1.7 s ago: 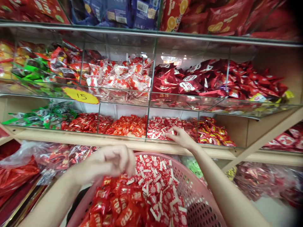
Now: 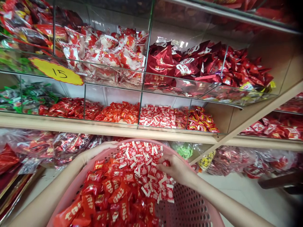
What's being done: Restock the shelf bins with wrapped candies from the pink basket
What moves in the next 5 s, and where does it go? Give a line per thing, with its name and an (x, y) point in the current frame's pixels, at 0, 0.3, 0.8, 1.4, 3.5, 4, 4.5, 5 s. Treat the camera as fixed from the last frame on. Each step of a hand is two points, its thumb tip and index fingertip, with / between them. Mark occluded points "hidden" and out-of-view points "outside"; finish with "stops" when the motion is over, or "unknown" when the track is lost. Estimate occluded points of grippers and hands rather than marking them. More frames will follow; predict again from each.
handful of red-and-white wrapped candies: hidden hidden hidden hidden hidden (167, 112) (172, 111) (180, 143)
right hand: (158, 165)/(160, 168) (170, 166)/(163, 157) (172, 170)/(170, 172) (166, 166)/(169, 172) (155, 122)/(161, 113) (164, 112)/(164, 111) (168, 109)/(167, 107) (178, 132)/(172, 130)

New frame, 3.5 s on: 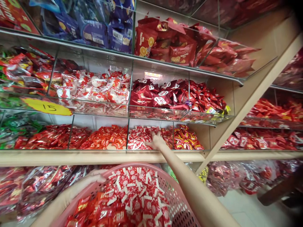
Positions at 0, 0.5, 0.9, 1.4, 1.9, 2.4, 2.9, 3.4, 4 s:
handful of red-and-white wrapped candies: hidden (156, 133) (160, 133) (167, 168) (159, 192) (165, 191) (164, 193) (160, 195) (169, 198)
right hand: (145, 144)/(150, 134) (153, 134)/(153, 133) (155, 131)/(156, 129) (164, 156)/(159, 154) (154, 195)/(156, 193) (163, 191)/(161, 186) (165, 193)/(160, 186) (162, 190)/(160, 188) (162, 183)/(161, 182)

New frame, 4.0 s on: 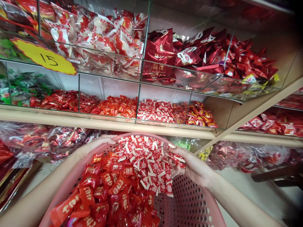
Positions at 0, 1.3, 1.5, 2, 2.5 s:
handful of red-and-white wrapped candies: (176, 163) (168, 159) (166, 156) (166, 153) (153, 157)
right hand: (170, 150)/(169, 150) (169, 156)/(162, 153) (167, 155)/(161, 151) (170, 150)/(162, 142) (159, 159)/(156, 162)

